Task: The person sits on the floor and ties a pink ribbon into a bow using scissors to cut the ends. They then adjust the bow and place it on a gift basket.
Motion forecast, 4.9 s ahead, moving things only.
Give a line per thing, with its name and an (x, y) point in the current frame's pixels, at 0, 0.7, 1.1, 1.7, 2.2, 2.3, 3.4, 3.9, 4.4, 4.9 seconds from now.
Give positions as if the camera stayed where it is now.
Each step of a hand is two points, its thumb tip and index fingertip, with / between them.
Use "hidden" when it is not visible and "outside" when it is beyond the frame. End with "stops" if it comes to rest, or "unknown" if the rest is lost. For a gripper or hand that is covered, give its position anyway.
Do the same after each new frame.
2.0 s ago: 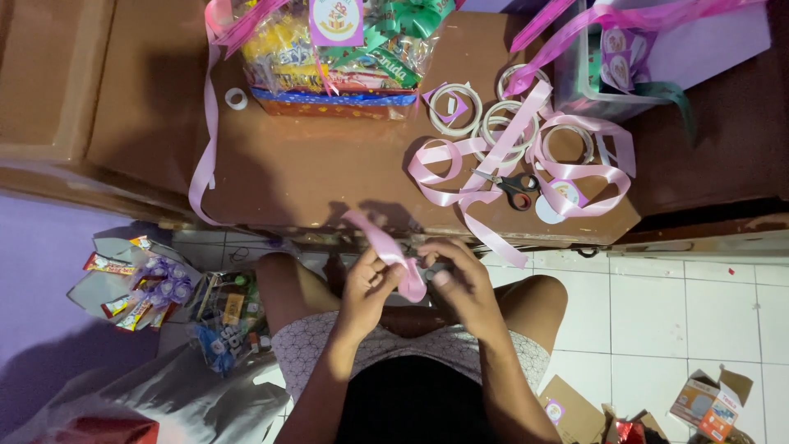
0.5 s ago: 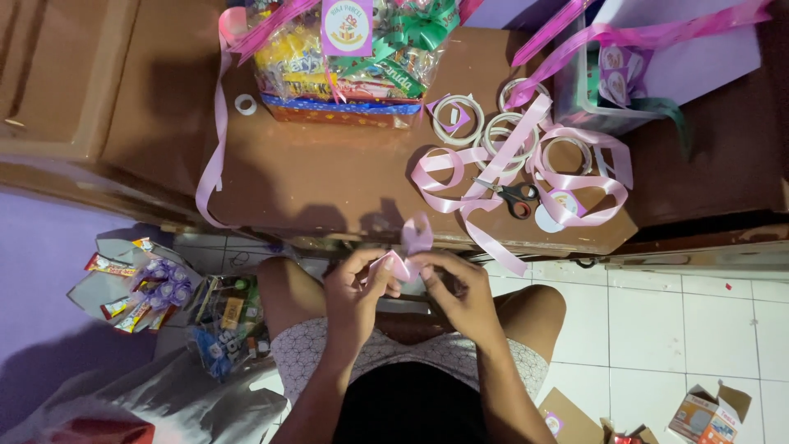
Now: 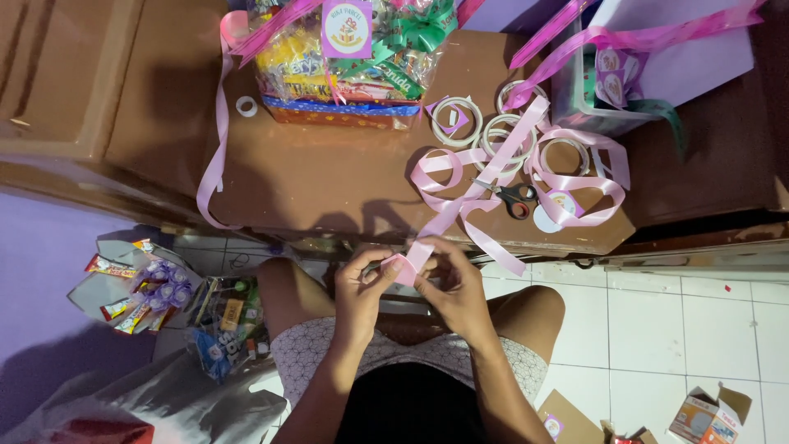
short light pink ribbon: (412, 259) (406, 261) (407, 262) (413, 259) (419, 271) (419, 270) (417, 268) (399, 276) (397, 266) (395, 268)
left hand: (402, 261)/(395, 255) (402, 259)/(394, 254) (405, 261)/(392, 251) (411, 277)/(408, 271) (398, 266)/(394, 263) (399, 266)/(395, 261) (397, 261)/(394, 264) (405, 273)/(406, 265) (400, 259)/(401, 257) (408, 261)/(405, 267)
right hand: (406, 274)/(419, 232) (408, 279)/(417, 241) (411, 272)/(426, 235) (448, 246)/(420, 261) (441, 256)/(445, 255) (433, 256)/(439, 255) (439, 263)/(442, 265) (411, 268)/(417, 270) (423, 268)/(422, 250) (419, 268)/(416, 263)

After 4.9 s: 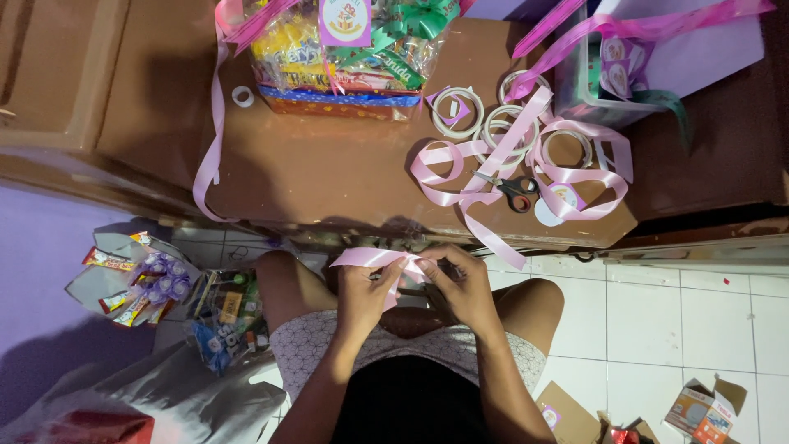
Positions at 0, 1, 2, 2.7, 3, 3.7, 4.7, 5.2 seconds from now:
short light pink ribbon: (394, 263) (391, 254) (407, 262) (416, 258) (405, 257) (400, 261) (404, 260) (401, 267)
left hand: (408, 256)/(404, 261) (393, 248)/(397, 255) (405, 258)/(406, 263) (415, 262)/(415, 267) (397, 254)/(398, 257) (401, 271)/(404, 263) (406, 261)/(403, 260) (407, 270)/(403, 267)
right hand: (419, 262)/(416, 258) (417, 266)/(421, 254) (412, 255)/(415, 242) (452, 222)/(442, 223) (425, 267)/(445, 206) (402, 286)/(408, 237) (414, 258)/(414, 251) (409, 268)/(412, 260)

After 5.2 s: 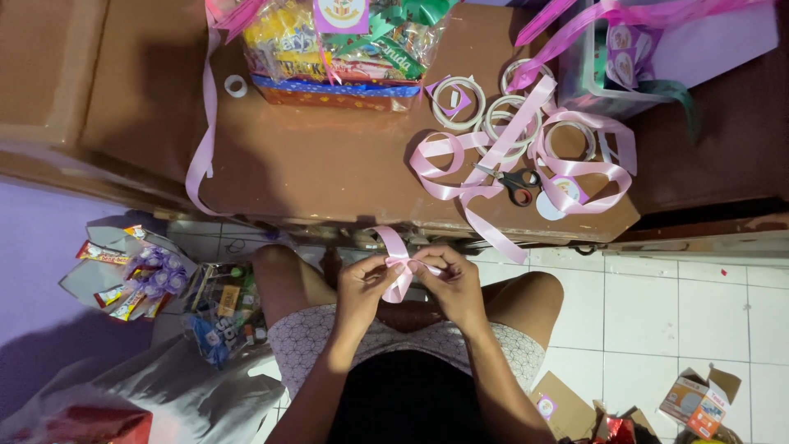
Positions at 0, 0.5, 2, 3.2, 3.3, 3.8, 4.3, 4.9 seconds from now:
short light pink ribbon: (399, 264) (379, 269) (369, 251) (358, 244) (360, 243) (376, 236) (376, 220) (361, 219)
black-handled scissors: (514, 183) (514, 183) (465, 223) (394, 213) (394, 213) (409, 227) (412, 224) (429, 223)
left hand: (406, 266)/(402, 263) (382, 271)/(383, 269) (366, 256)/(383, 252) (362, 248)/(370, 241) (365, 247)/(373, 240) (388, 236)/(391, 226) (393, 224)/(392, 215) (378, 214)/(376, 209)
right hand: (408, 265)/(410, 257) (443, 255)/(440, 247) (455, 234)/(465, 207) (400, 237)/(407, 205) (400, 237)/(403, 206) (420, 241)/(408, 211) (422, 243)/(408, 211) (444, 249)/(437, 205)

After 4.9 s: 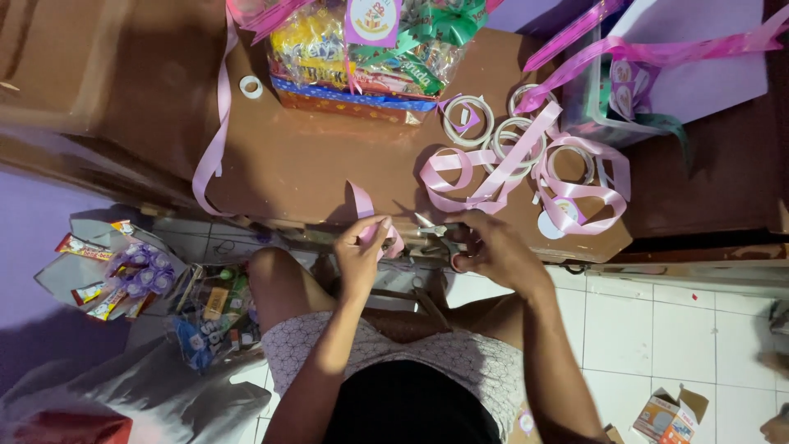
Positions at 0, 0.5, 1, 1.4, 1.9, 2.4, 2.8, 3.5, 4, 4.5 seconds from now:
short light pink ribbon: (374, 227) (371, 225) (373, 224) (370, 226) (367, 226) (365, 227) (364, 225) (354, 225) (385, 206) (367, 221)
black-handled scissors: (444, 236) (430, 233) (435, 234) (445, 233) (425, 235) (424, 232) (420, 232) (468, 207) (485, 204) (502, 214)
left hand: (391, 223)/(389, 218) (390, 227)/(389, 222) (389, 224)/(389, 218) (386, 226)/(386, 218) (387, 224)/(385, 219) (384, 225)/(381, 220) (383, 225)/(380, 220) (367, 220)/(363, 213) (423, 228)/(394, 191) (397, 226)/(370, 191)
right hand: (456, 262)/(451, 218) (442, 245)/(431, 222) (441, 251)/(448, 233) (458, 257)/(444, 219) (437, 257)/(442, 227) (444, 246)/(451, 232) (433, 253)/(446, 233) (478, 231)/(470, 196) (485, 237)/(483, 198) (516, 223)/(510, 185)

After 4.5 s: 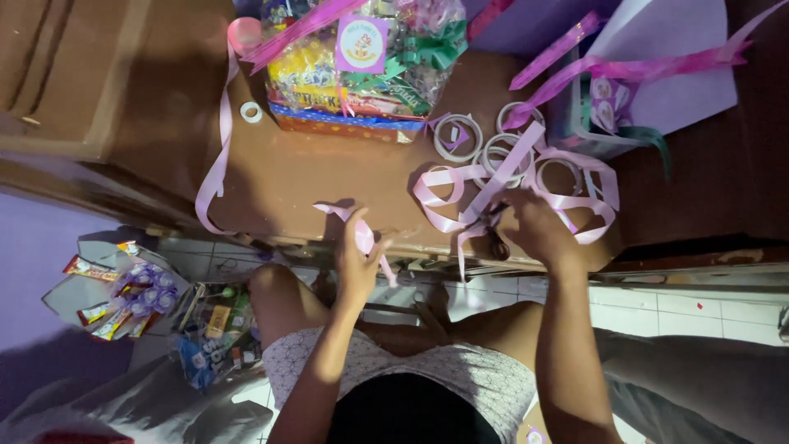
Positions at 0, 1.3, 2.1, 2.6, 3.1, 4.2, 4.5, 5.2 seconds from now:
short light pink ribbon: (362, 234) (370, 261) (347, 252) (390, 254) (384, 262) (411, 254) (400, 263) (394, 205)
left hand: (391, 239)/(365, 206) (371, 244)/(386, 234) (304, 221)/(291, 219) (395, 271)/(402, 265) (389, 264)/(398, 258) (325, 269)/(299, 217) (408, 268)/(411, 237) (364, 242)/(368, 253)
right hand: (507, 233)/(499, 197) (396, 237)/(395, 243) (383, 292)/(394, 235) (419, 242)/(458, 205) (406, 261)/(440, 215) (435, 253)/(458, 192) (402, 259)/(428, 195) (439, 163)/(480, 132)

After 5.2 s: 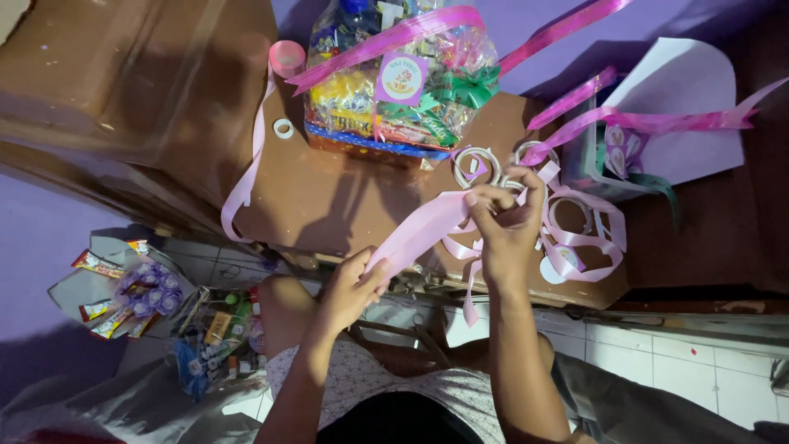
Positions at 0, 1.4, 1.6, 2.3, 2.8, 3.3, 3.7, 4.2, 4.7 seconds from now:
short light pink ribbon: (422, 231) (348, 48) (351, 36) (374, 35) (365, 31) (372, 30) (365, 37) (363, 33) (372, 26)
left hand: (388, 264)/(391, 275) (288, 122)/(282, 110) (302, 39)/(308, 18) (361, 39)/outside (375, 38)/outside (376, 39)/(367, 11) (370, 41)/(368, 34) (374, 40)/outside (378, 47)/outside
right hand: (470, 195)/(510, 171) outside outside (372, 7)/outside outside outside outside outside outside

